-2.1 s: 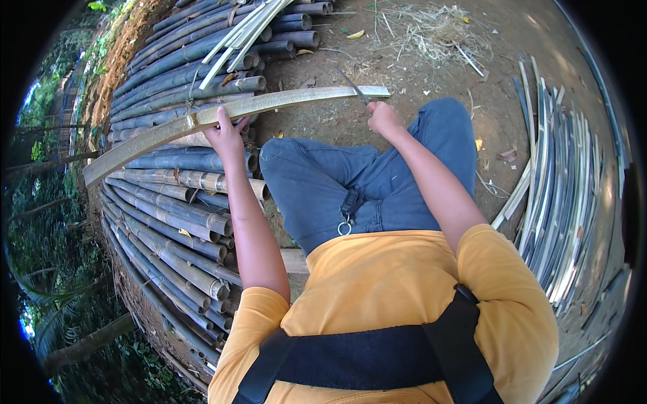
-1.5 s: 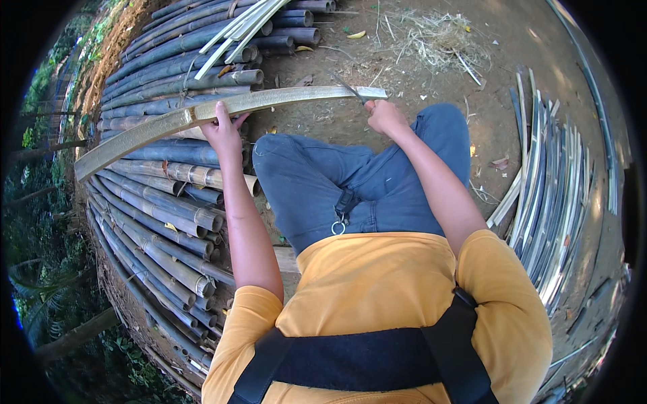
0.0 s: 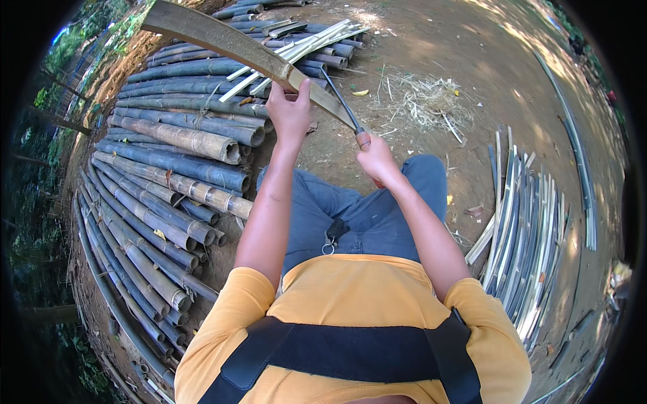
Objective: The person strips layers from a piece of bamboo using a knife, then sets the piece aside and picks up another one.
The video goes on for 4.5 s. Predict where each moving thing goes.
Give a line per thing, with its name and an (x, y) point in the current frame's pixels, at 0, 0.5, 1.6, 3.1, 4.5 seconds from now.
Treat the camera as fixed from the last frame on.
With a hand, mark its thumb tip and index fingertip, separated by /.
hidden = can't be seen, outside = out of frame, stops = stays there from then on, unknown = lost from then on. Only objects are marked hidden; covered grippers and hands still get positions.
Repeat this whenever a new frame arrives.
long split bamboo strip: (271, 66) (261, 96) (253, 103) (255, 108) (238, 104)
knife with reddish wooden handle: (348, 110) (359, 130) (341, 131) (361, 145) (323, 144)
left hand: (306, 82)/(294, 78) (282, 98)/(272, 91) (277, 106)/(271, 98) (263, 105)/(254, 100) (241, 99)/(230, 98)
right hand: (361, 152)/(365, 150) (368, 163)/(372, 162) (357, 168)/(361, 165) (365, 169)/(372, 167) (338, 169)/(339, 171)

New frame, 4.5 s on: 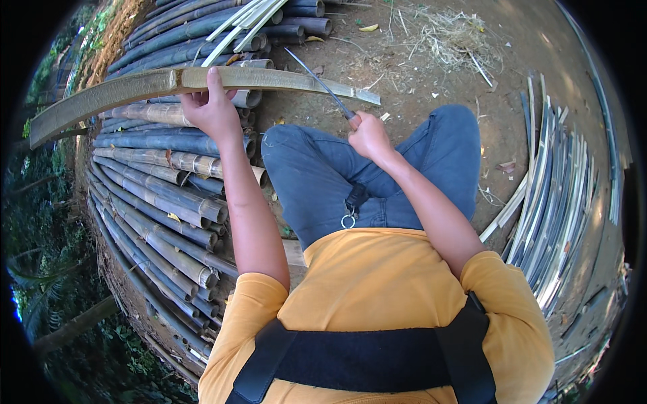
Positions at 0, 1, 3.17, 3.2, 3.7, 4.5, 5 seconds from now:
long split bamboo strip: (210, 78) (219, 101) (215, 126) (215, 126) (215, 117) (215, 121) (214, 124)
knife with reddish wooden handle: (332, 96) (365, 102) (335, 106) (334, 105) (342, 102) (349, 104) (355, 106)
left hand: (212, 71)/(199, 72) (199, 100)/(189, 100) (175, 136)/(158, 144) (175, 135)/(157, 143) (174, 125)/(152, 135) (178, 132)/(153, 144) (179, 132)/(158, 142)
right hand: (353, 124)/(354, 126) (372, 118)/(376, 120) (349, 123)/(351, 123) (350, 122)/(352, 122) (352, 120)/(354, 121) (361, 120)/(363, 121) (370, 117)/(373, 120)

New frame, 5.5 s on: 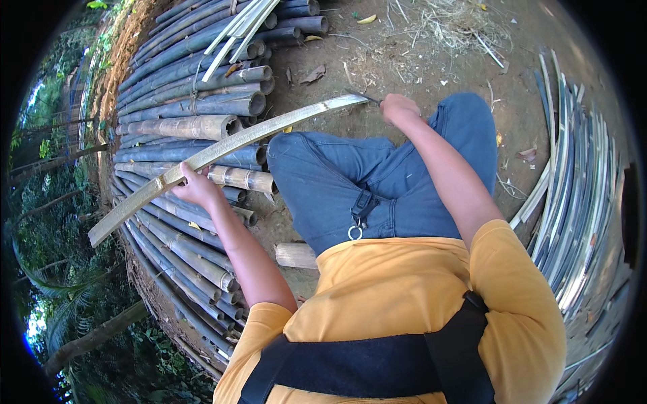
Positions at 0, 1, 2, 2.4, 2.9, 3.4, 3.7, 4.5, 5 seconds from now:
long split bamboo strip: (217, 149) (206, 149) (201, 135) (200, 134) (200, 131) (201, 131) (203, 133) (198, 142) (198, 141)
knife with reddish wooden handle: (369, 98) (343, 86) (331, 84) (330, 85) (331, 86) (341, 84) (342, 84) (319, 85) (331, 83)
left hand: (183, 163)/(173, 170) (175, 172)/(168, 179) (167, 160)/(164, 159) (166, 160)/(163, 160) (166, 153)/(162, 155) (166, 155)/(161, 157) (166, 159)/(162, 161) (170, 164)/(166, 164) (171, 164)/(166, 164)
right hand: (384, 108)/(389, 107) (359, 99)/(361, 99) (348, 98)/(351, 99) (346, 100)/(348, 100) (347, 101)/(349, 101) (352, 98)/(355, 99) (353, 98)/(357, 100) (340, 98)/(343, 98) (352, 97)/(354, 97)

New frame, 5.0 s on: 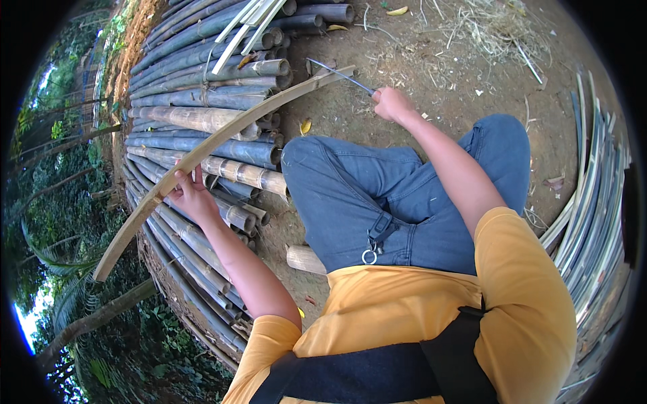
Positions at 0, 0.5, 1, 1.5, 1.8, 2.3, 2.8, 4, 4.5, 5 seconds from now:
long split bamboo strip: (206, 146) (206, 144) (208, 143) (205, 144) (202, 141) (199, 131) (200, 129) (193, 134) (190, 135) (187, 128)
knife with reddish wooden handle: (355, 82) (377, 81) (347, 81) (342, 83) (350, 81) (351, 86) (371, 86) (350, 77) (338, 84) (360, 82)
left hand: (177, 173)/(172, 171) (174, 171)/(170, 168) (175, 172)/(171, 168) (173, 171)/(168, 166) (172, 166)/(166, 163) (165, 152)/(165, 150) (164, 150)/(164, 148) (169, 152)/(166, 145) (168, 150)/(165, 143) (167, 139)/(163, 130)
right hand: (377, 99)/(380, 99) (389, 92)/(391, 93) (368, 98)/(368, 98) (370, 95)/(373, 98) (371, 99)/(374, 99) (371, 101)/(374, 101) (382, 102)/(384, 103) (379, 93)/(377, 97) (364, 101)/(364, 102) (375, 101)/(376, 101)

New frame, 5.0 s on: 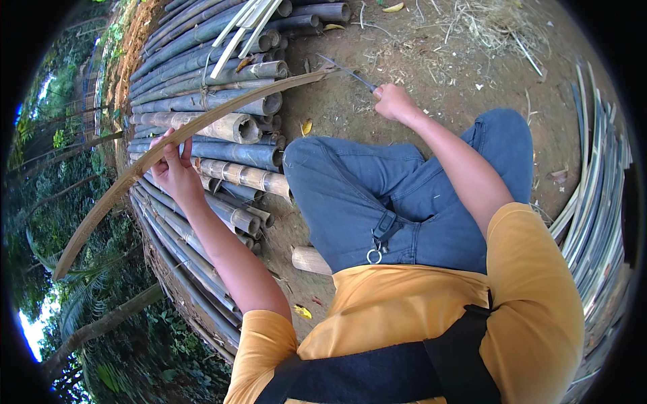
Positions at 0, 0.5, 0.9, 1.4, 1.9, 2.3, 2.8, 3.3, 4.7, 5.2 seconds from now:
long split bamboo strip: (186, 131) (185, 124) (190, 123) (189, 124) (192, 121) stops
knife with reddish wooden handle: (359, 79) (353, 76) (347, 77) (340, 76) (373, 81) (341, 75) (371, 79) (347, 74) (349, 79) (368, 81)

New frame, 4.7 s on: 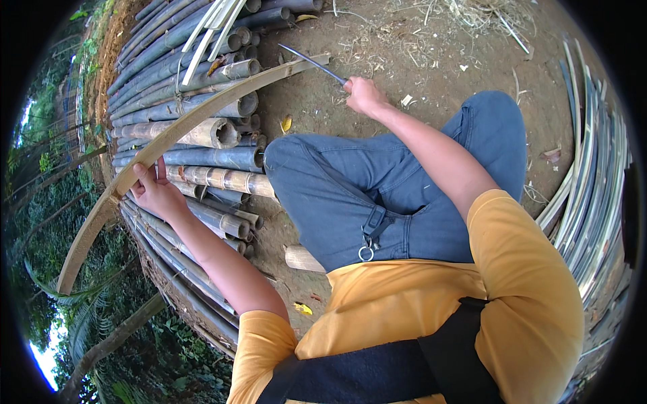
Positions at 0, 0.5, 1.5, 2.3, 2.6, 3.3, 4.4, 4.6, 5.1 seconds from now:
long split bamboo strip: (171, 135) (169, 135) (169, 135) (169, 136) (169, 138) (172, 136) (168, 147) (144, 143) (147, 117)
knife with reddish wooden handle: (327, 71) (347, 72) (343, 75) (328, 68) (317, 73) (336, 73) (365, 56) (400, 57) (410, 59)
left hand: (136, 167)/(136, 162) (136, 163)/(136, 160) (134, 160)/(136, 158) (136, 165)/(134, 161) (137, 166)/(136, 162) (138, 166)/(138, 163) (146, 167)/(144, 160) (143, 141)/(142, 133) (146, 116)/(149, 109)
right hand: (349, 90)/(351, 89) (359, 88)/(363, 90) (356, 91)/(358, 92) (347, 85)/(349, 87) (341, 91)/(345, 92) (352, 90)/(355, 90) (368, 84)/(371, 80) (400, 89)/(406, 85) (406, 96)/(412, 93)

